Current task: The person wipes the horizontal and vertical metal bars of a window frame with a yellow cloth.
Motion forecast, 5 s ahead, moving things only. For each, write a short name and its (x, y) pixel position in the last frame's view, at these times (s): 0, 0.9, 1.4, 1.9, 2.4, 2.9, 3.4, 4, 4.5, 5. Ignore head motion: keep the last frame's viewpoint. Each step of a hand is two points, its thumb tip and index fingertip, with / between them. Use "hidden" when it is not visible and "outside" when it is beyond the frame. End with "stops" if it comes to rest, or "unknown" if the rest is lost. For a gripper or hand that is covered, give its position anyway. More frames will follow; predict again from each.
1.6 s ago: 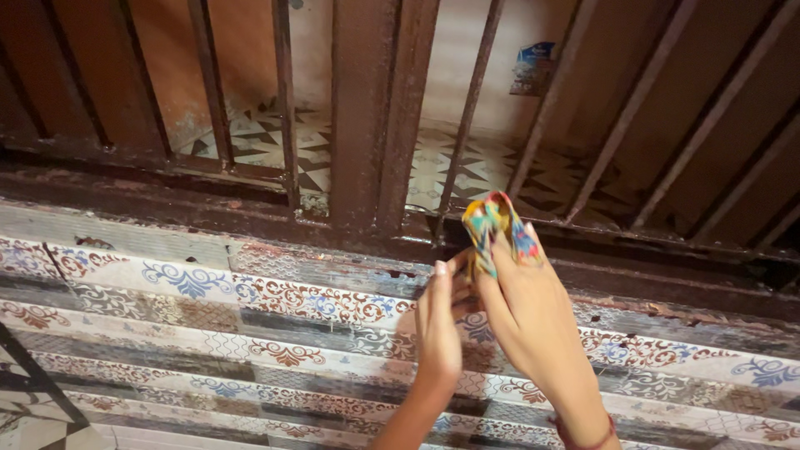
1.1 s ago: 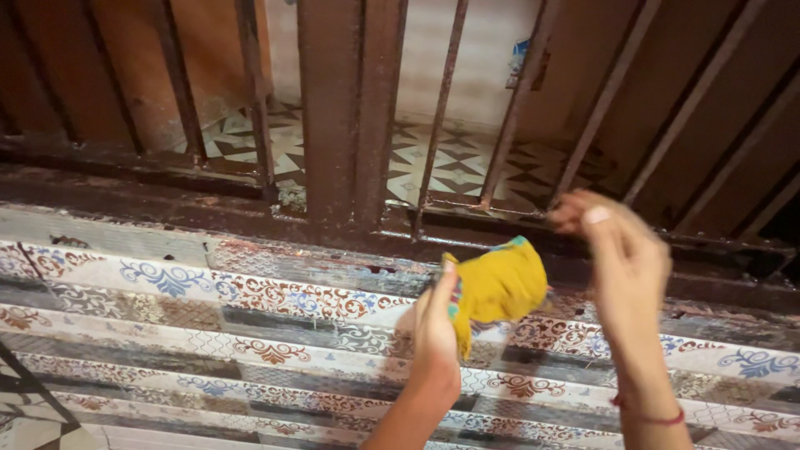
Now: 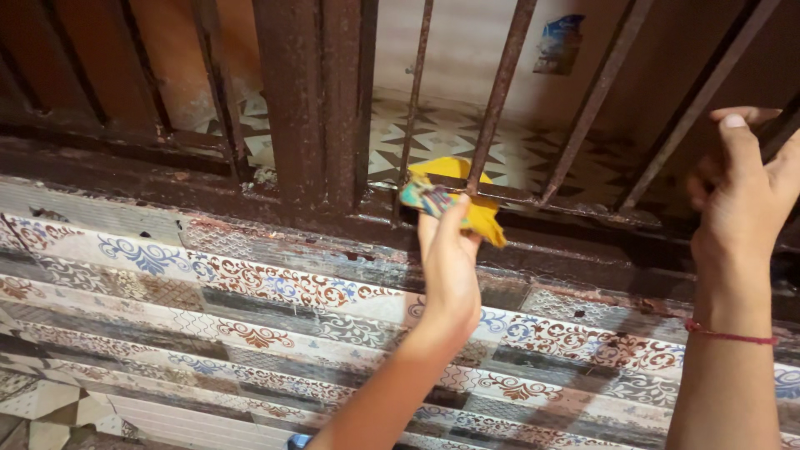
yellow cloth with colorful pattern: (452, 198) (547, 230) (466, 208) (566, 229) (477, 212) (515, 234) (603, 228) (454, 201) (469, 213) (526, 213)
left hand: (460, 203)/(451, 181) (551, 236)/(556, 226) (475, 216)/(462, 191) (554, 225)/(554, 219) (479, 216)/(483, 206) (512, 234)/(515, 224) (593, 220)/(603, 219) (457, 194)/(461, 187) (466, 207)/(483, 204) (526, 213)/(550, 221)
right hand: (735, 119)/(738, 120) (739, 120)/(755, 118) (733, 122)/(738, 122) (729, 116)/(722, 127) (732, 121)/(734, 122) (728, 120)/(726, 124) stops

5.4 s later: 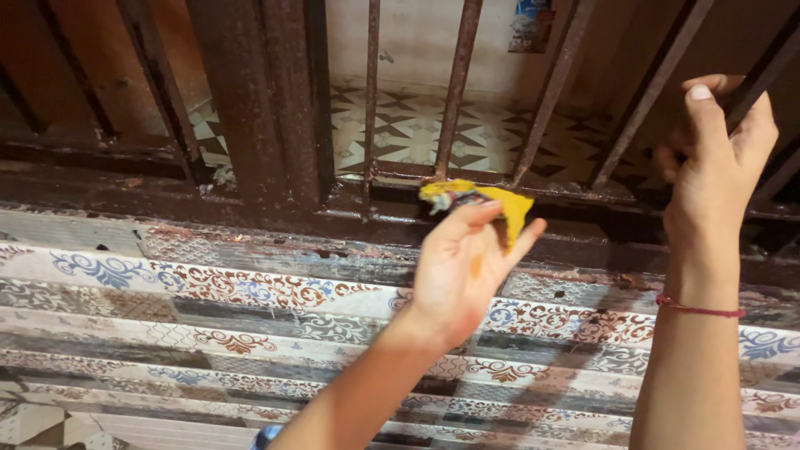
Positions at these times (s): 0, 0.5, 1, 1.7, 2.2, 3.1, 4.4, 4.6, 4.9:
yellow cloth with colorful pattern: (481, 202) (530, 212) (593, 203) (440, 200) (551, 212) (569, 225) (585, 209) (577, 204) (576, 209)
left hand: (486, 206)/(491, 211) (523, 222)/(550, 217) (602, 202)/(622, 210) (448, 191)/(452, 193) (569, 213)/(578, 221) (560, 233)/(583, 221) (532, 159)/(633, 195) (524, 161)/(618, 205) (519, 165)/(606, 213)
right hand: (697, 93)/(696, 100) (700, 93)/(699, 99) (702, 90)/(701, 94) (694, 95)/(696, 100) (692, 96)/(691, 100) (685, 98)/(685, 101) (691, 244)/(664, 234) (650, 249)/(613, 252) (607, 230)/(594, 212)

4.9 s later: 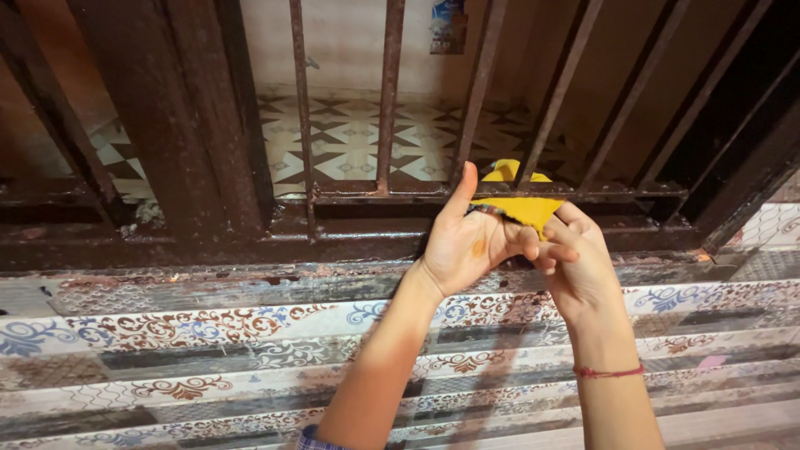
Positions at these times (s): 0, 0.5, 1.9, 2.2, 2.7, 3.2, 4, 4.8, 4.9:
yellow cloth with colorful pattern: (515, 200) (524, 198) (587, 216) (575, 196) (588, 182) (618, 192) (582, 238) (635, 219) (648, 216)
left hand: (460, 165)/(541, 201) (475, 205)/(470, 174) (436, 175)/(400, 187) stops
right hand: (544, 215)/(530, 200) (547, 196)/(537, 187) (772, 254)/(626, 196) (727, 219)/(589, 167) (743, 221)/(611, 164) (768, 239)/(647, 191) (590, 244)/(610, 223) (646, 217)/(711, 214) (661, 211)/(728, 209)

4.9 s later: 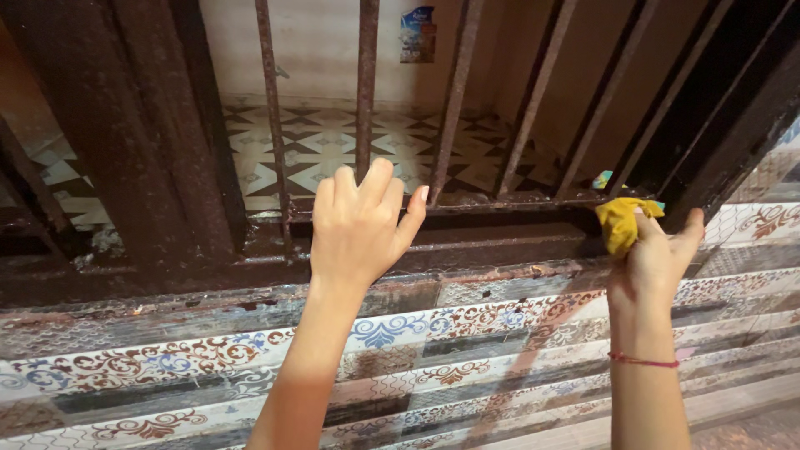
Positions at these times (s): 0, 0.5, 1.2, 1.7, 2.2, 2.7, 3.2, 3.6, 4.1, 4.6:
yellow cloth with colorful pattern: (625, 217) (678, 208) (634, 175) (725, 27) (722, 8) (740, 53) (659, 153) (685, 114) hidden hidden
right hand: (639, 213)/(698, 209) (662, 205)/(732, 173) (631, 204)/(627, 166) (731, 52)/(703, 55) (698, 110)/(688, 103) (732, 55)/(725, 45) (671, 146)/(660, 135) (678, 111)/(691, 102) outside/(727, 26) outside/(712, 1)

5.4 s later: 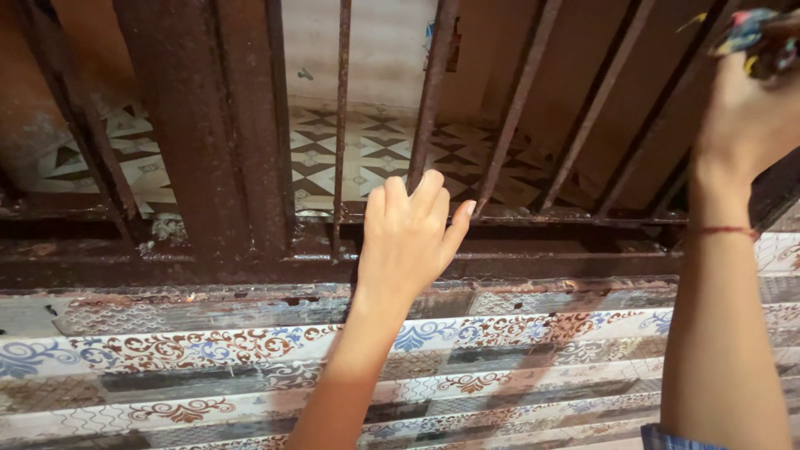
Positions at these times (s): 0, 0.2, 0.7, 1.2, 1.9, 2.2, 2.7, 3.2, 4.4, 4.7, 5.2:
yellow cloth with colorful pattern: (756, 37) (737, 80) (675, 162) (649, 196) (770, 21) (736, 97) (662, 191) (665, 174) (777, 37) (746, 108) (707, 159)
left hand: (469, 206)/(433, 207) (469, 204)/(432, 206) (465, 203)/(431, 209) (465, 206)/(430, 210) (463, 216)/(430, 219) (459, 216)/(427, 221) (456, 215)/(425, 221) (457, 215)/(425, 222) (460, 212)/(427, 217) (460, 212)/(428, 216) (461, 209)/(431, 211)
right hand: (742, 55)/(750, 47) (718, 91)/(737, 90) (662, 165)/(678, 179) (640, 193)/(655, 201) (755, 26)/(786, 25) (722, 87)/(753, 71) (657, 195)/(678, 187) (662, 166)/(677, 170) outside/(777, 25) (742, 105)/(733, 104) (689, 159)/(699, 150)

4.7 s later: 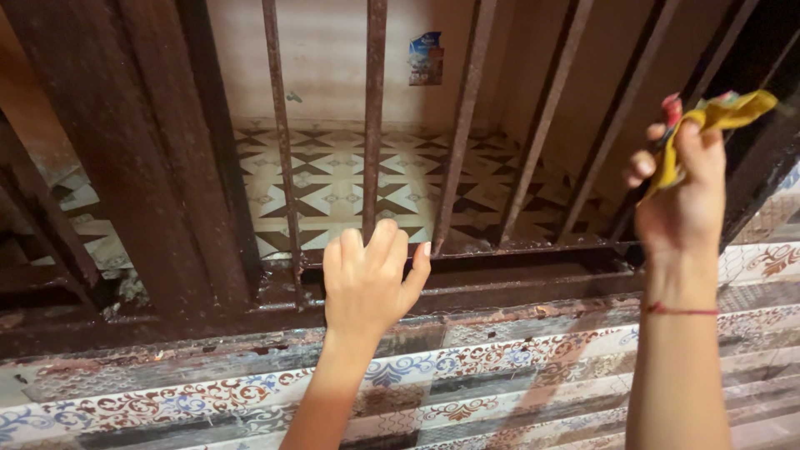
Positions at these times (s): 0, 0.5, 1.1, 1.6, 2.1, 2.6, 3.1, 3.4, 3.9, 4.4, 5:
yellow cloth with colorful pattern: (700, 125) (666, 177) (627, 132) (562, 208) (575, 190) (662, 32) (660, 44) (627, 126) (565, 214) (625, 90) hidden
right hand: (695, 123)/(687, 121) (648, 177)/(659, 167) (614, 152)/(628, 127) (567, 221)/(569, 202) (590, 195)/(590, 176) (694, 16)/(680, 34) (697, 16)/(692, 16) (632, 107)/(638, 96) (563, 218)/(584, 199) (624, 95)/(636, 70) outside

